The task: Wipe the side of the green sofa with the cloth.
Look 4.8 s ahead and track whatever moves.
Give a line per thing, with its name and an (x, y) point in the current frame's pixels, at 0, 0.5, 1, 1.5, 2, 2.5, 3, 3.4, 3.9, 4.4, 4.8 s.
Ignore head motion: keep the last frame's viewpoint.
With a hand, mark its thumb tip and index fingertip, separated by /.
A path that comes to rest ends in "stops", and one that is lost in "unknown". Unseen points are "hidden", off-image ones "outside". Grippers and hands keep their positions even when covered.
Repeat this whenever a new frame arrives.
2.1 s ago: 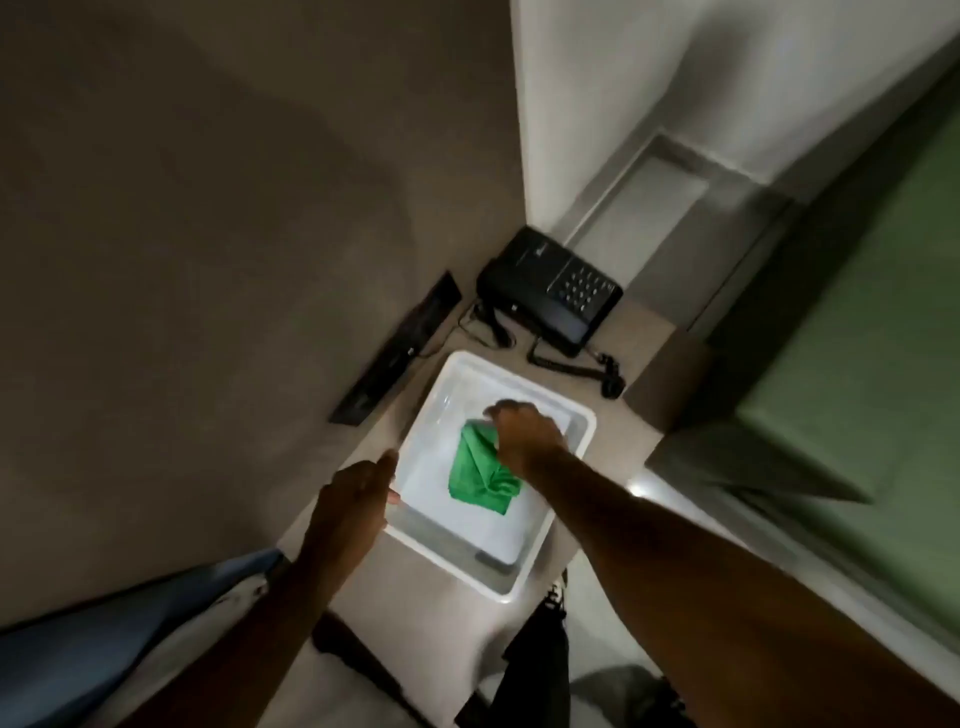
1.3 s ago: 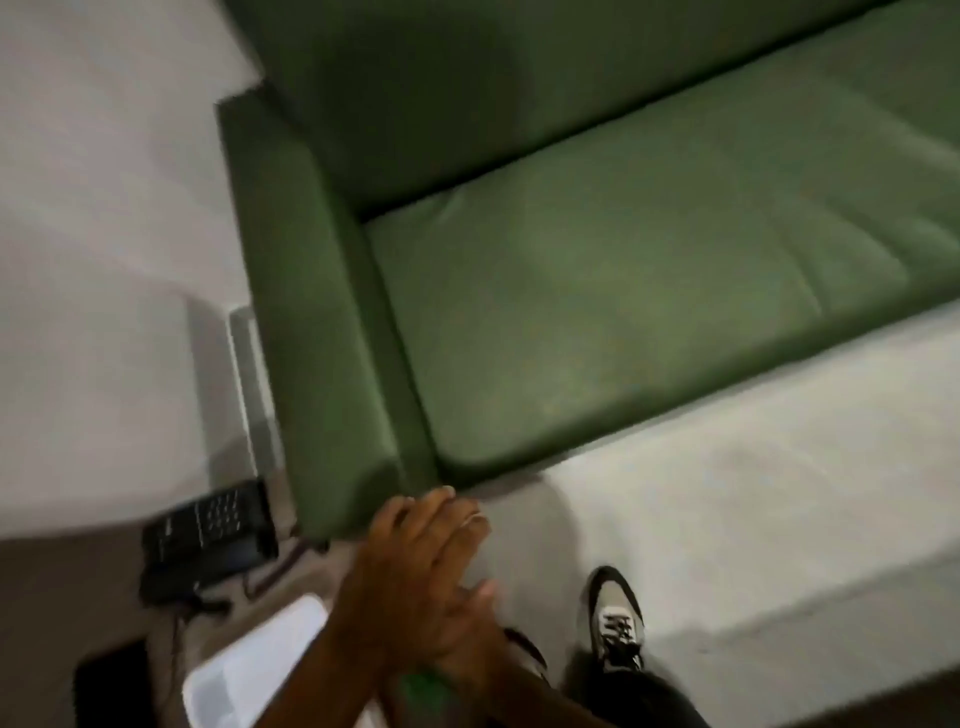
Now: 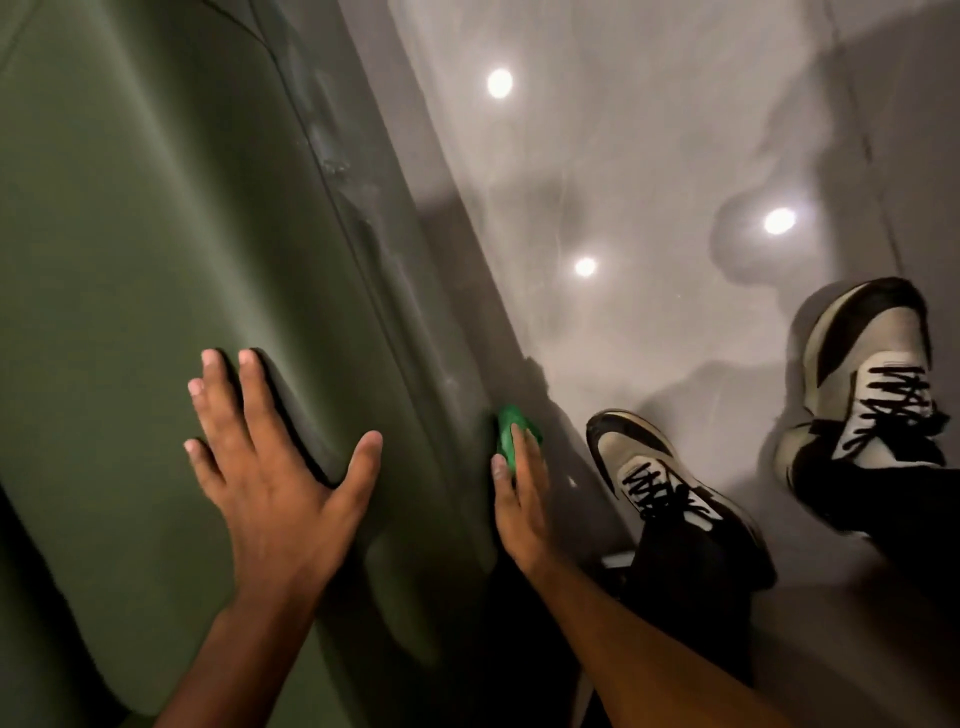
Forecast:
green cloth: (516, 437) (517, 453) (449, 379) (484, 394) (463, 321) (409, 239) (359, 189) (408, 225) (389, 170) (330, 126) (312, 132)
left hand: (372, 434)/(241, 354) (375, 437)/(241, 356) (370, 430)/(239, 334) (372, 430)/(245, 326) (339, 359)/(245, 257) (324, 310)/(236, 202) (287, 228)/(208, 109) (270, 188)/(187, 61) (252, 145)/(176, 21) (247, 146)/(175, 31) (248, 150)/(177, 33)
right hand: (497, 459)/(515, 426) (508, 482)/(519, 445) (449, 420)/(456, 377) (471, 413)/(487, 381) (452, 341)/(466, 314) (411, 267)/(413, 241) (355, 226)/(352, 190) (400, 250)/(404, 217) (384, 192)/(388, 166) (325, 160)/(319, 115) (326, 185)/(308, 127)

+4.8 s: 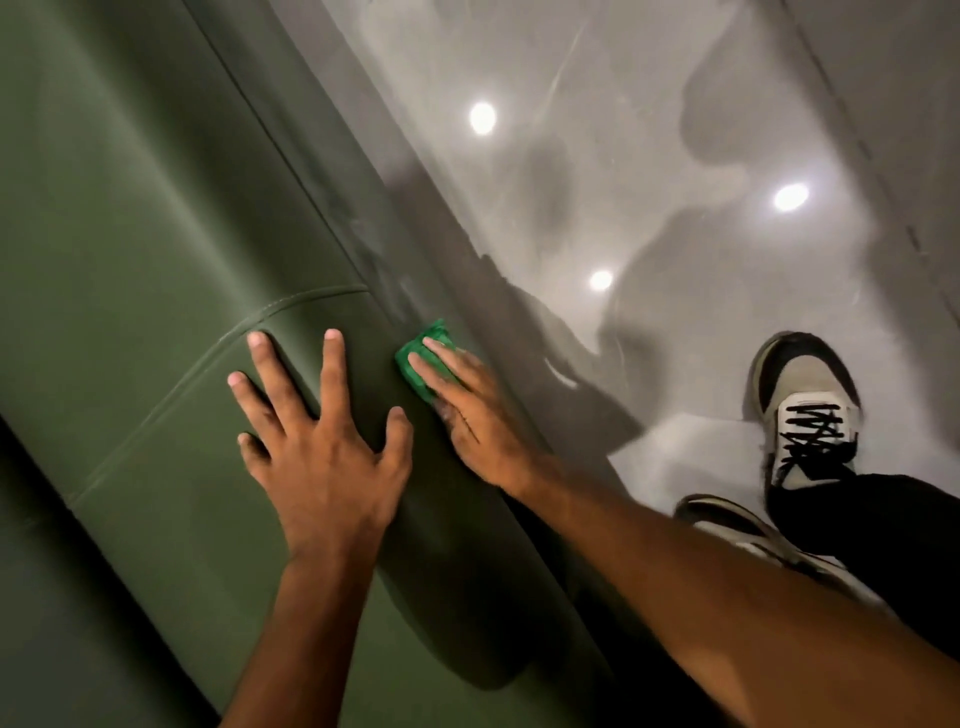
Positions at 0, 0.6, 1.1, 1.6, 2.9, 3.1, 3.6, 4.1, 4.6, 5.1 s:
green cloth: (429, 360) (436, 343) (445, 350) (451, 317) (423, 283) (375, 237) (392, 250) (389, 217) (366, 171) (354, 141)
left hand: (403, 419)/(334, 341) (372, 368)/(291, 281) (358, 364)/(283, 267) (352, 364)/(279, 268) (246, 194)/(156, 108) (245, 192)/(152, 105) (236, 165)/(134, 73) (172, 67)/outside (149, 12)/outside (160, 35)/outside
right hand: (445, 397)/(423, 353) (440, 377)/(425, 330) (448, 376)/(439, 333) (453, 336)/(455, 303) (411, 300)/(412, 265) (369, 260)/(356, 227) (387, 268)/(386, 236) (386, 233)/(390, 207) (361, 186)/(356, 159) (351, 153)/(352, 129)

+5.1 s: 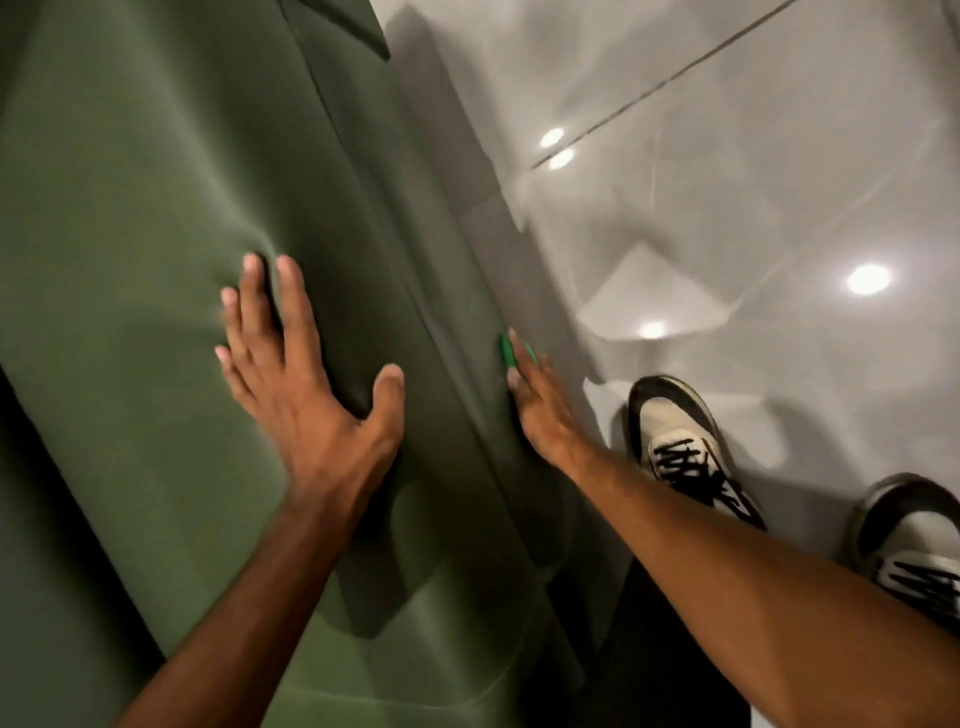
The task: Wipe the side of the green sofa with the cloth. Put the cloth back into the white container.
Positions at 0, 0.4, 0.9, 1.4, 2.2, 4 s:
green cloth: (514, 353) (438, 293) (423, 249) (436, 264) (376, 103) outside
left hand: (396, 369)/(278, 264) (392, 363)/(292, 239) (307, 206)/(216, 75) (301, 188)/(208, 54) (300, 190)/(204, 69) unknown
right hand: (511, 371)/(512, 335) (431, 315)/(419, 266) (410, 270)/(397, 221) (421, 285)/(415, 235) (381, 120)/(372, 72) outside

